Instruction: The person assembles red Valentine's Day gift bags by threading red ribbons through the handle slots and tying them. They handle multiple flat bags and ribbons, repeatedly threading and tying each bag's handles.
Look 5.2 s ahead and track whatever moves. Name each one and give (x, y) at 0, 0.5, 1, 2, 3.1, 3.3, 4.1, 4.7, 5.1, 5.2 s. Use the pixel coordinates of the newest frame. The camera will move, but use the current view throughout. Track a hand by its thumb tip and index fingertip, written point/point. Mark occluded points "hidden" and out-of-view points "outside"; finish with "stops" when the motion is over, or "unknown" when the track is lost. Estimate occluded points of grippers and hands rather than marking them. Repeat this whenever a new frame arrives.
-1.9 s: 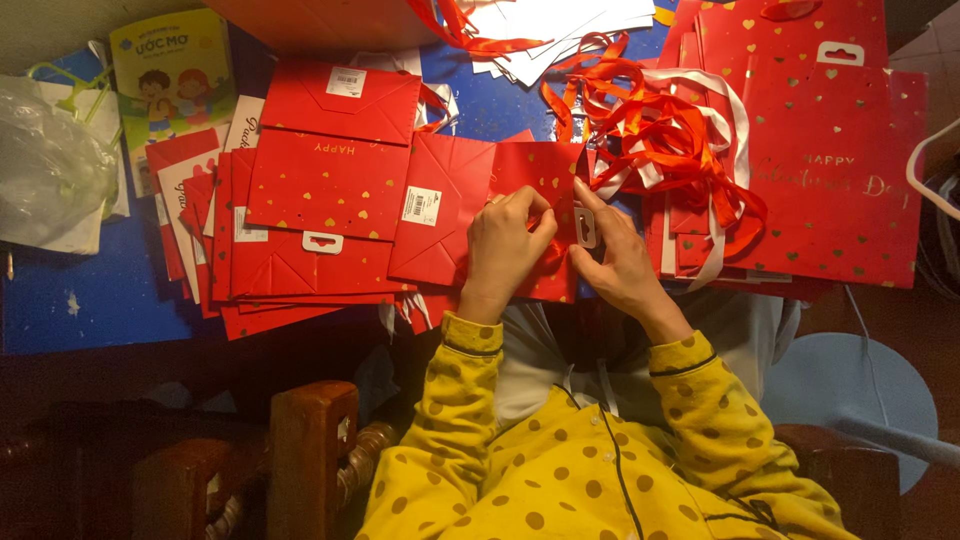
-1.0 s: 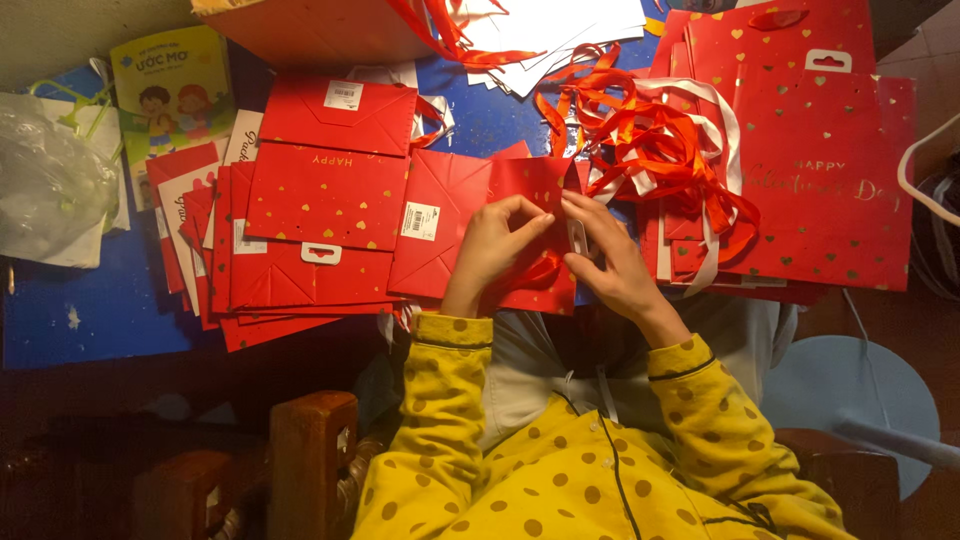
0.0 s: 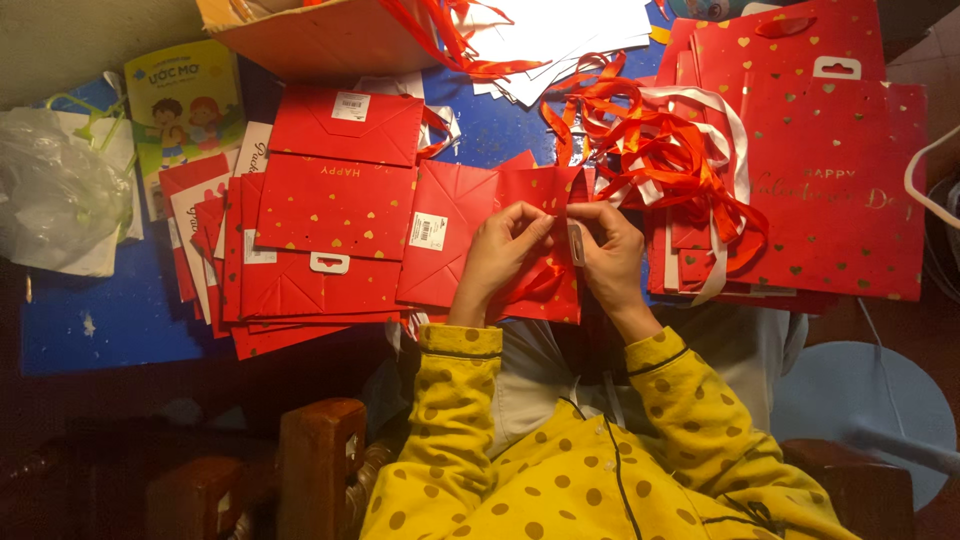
red satin ribbon: (545, 278) (547, 277) (549, 276) (549, 276) (545, 272) (545, 272) (545, 268) (541, 261) stops
left hand: (548, 218)/(549, 224) (546, 228)/(549, 229) (547, 228)/(550, 227) (550, 231)/(552, 227) (547, 230)/(551, 217) (547, 230)/(550, 218) (548, 230)/(554, 221) (541, 215)/(541, 197) stops
right hand: (570, 220)/(565, 211) (594, 206)/(594, 205) (595, 206)/(601, 209) (581, 214)/(586, 205) (596, 205)/(600, 200) (590, 211)/(599, 194) (606, 201)/(609, 195) (589, 212)/(590, 207) (602, 206)/(603, 199) (600, 206)/(601, 198)

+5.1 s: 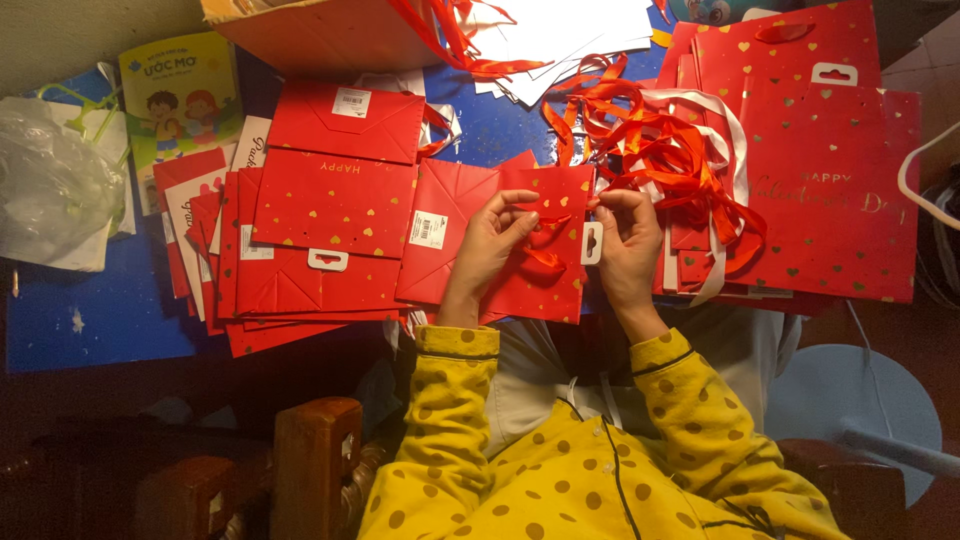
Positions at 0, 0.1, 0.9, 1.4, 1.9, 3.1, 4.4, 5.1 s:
red satin ribbon: (540, 255) (541, 254) (543, 234) (543, 253) (551, 242) (538, 236) (548, 234) (547, 238)
left hand: (536, 215)/(536, 195) (534, 215)/(536, 195) (529, 212)/(528, 183) (534, 240)/(516, 209) (547, 214)/(551, 189) (521, 209)/(525, 194) (538, 223)/(540, 204) (541, 224)/(546, 211)

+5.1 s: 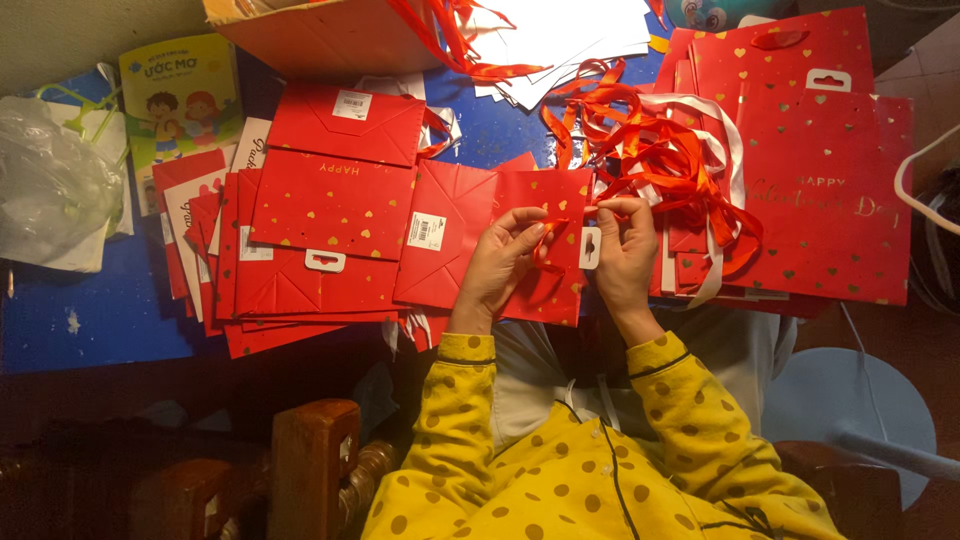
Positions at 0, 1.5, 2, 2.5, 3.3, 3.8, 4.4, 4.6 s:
left hand: (540, 226)/(545, 214) (540, 226)/(545, 208) (542, 226)/(546, 208) (540, 226)/(545, 209) (540, 226)/(545, 208) (581, 259)/(564, 215) (566, 264)/(555, 223) (543, 251)/(542, 217)
right hand: (598, 209)/(600, 205) (581, 213)/(584, 201) (591, 210)/(596, 200) (589, 212)/(591, 209) (566, 233)/(573, 211) (589, 211)/(589, 211) (595, 220)/(594, 206) (571, 269)/(563, 238)

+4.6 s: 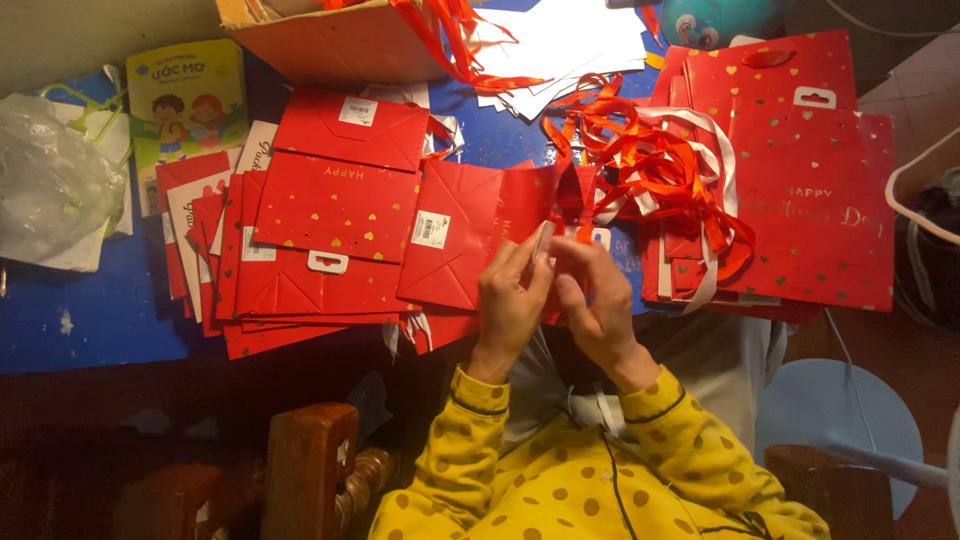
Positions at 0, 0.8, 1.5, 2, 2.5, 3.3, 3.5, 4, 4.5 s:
red Valentine's gift bag with gold hearts: (492, 243) (505, 235) (511, 248) (552, 273) (574, 228) (513, 248) (512, 248) (515, 255) (512, 259)
left hand: (544, 255)/(544, 222) (541, 280)/(544, 238) (546, 291)/(553, 256) (579, 340)/(576, 309) (566, 297)/(568, 283) (612, 276)/(576, 219) (605, 265)/(578, 221) (589, 257)/(574, 235) (581, 265)/(566, 250)
right hand: (572, 272)/(564, 242) (551, 332)/(549, 317) (610, 288)/(601, 226) (614, 284)/(618, 245) (652, 272)/(648, 245) (606, 285)/(596, 274) (613, 283)/(608, 270) (673, 219)/(666, 206) (620, 156)/(629, 123)

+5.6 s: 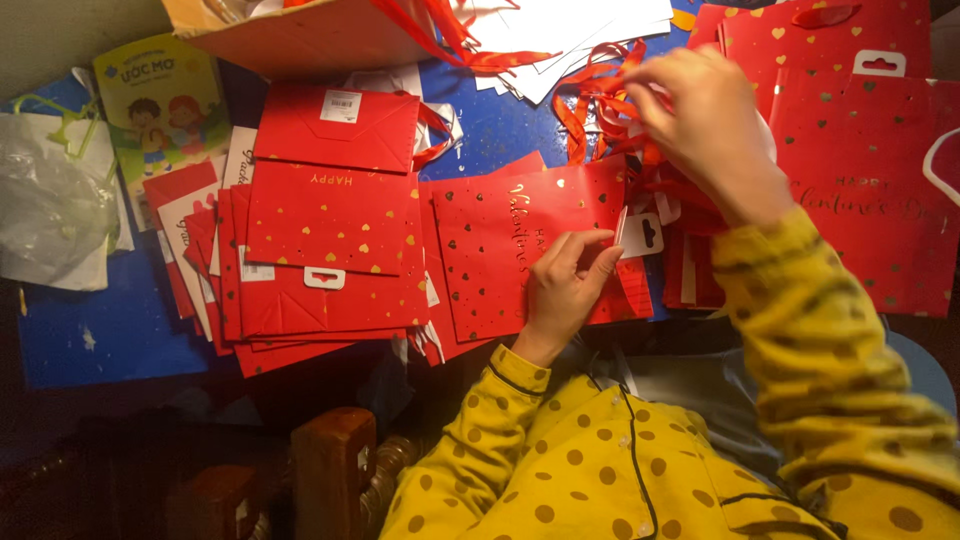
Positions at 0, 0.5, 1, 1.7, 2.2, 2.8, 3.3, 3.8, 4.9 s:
red Valentine's gift bag with gold hearts: (535, 249) (535, 250) (532, 252) (516, 243) (521, 232) stops
red satin ribbon: (612, 93) (597, 89) (611, 132) (632, 194) (593, 248) (595, 257) (599, 248) stops
left hand: (619, 249)/(607, 234) (615, 246)/(606, 231) (613, 245)/(604, 232) (542, 248)/(546, 245) (562, 228)/(563, 226) (575, 236)/(573, 226) (580, 239)/(578, 228) (612, 265)/(588, 220) (570, 257)/(568, 221)
right hand: (631, 88)/(629, 79) (600, 72)/(603, 72) outside (634, 170)/(630, 168) (601, 239)/(590, 225) (605, 251)/(602, 244) (605, 252)/(607, 243) (605, 251)/(616, 233) (617, 249)/(630, 238)

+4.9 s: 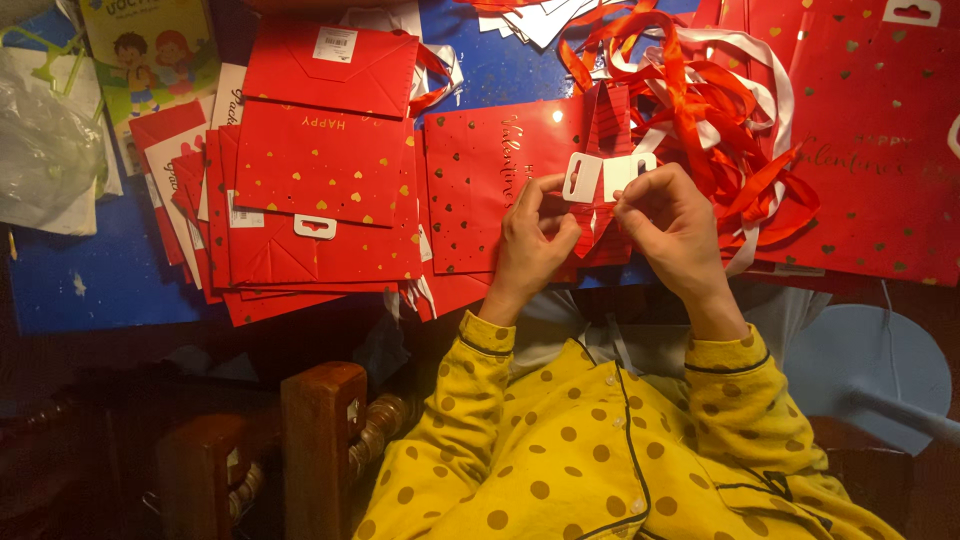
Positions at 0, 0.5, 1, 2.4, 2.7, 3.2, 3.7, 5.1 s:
red satin ribbon: (603, 210) (599, 212) (598, 218) (585, 197) (587, 205) (578, 222) (550, 210) (528, 213)
left hand: (570, 216)/(569, 177) (571, 215)/(570, 178) (590, 221)/(587, 184) (567, 199)/(570, 183) (577, 210)/(582, 191) (574, 227)/(579, 214) (576, 230)/(577, 203) (573, 223)/(573, 210)
right hand: (619, 208)/(633, 197) (615, 213)/(624, 204) (613, 200)/(619, 190) (603, 197)/(615, 180) (592, 205)/(609, 177) (602, 219)/(611, 192) stops

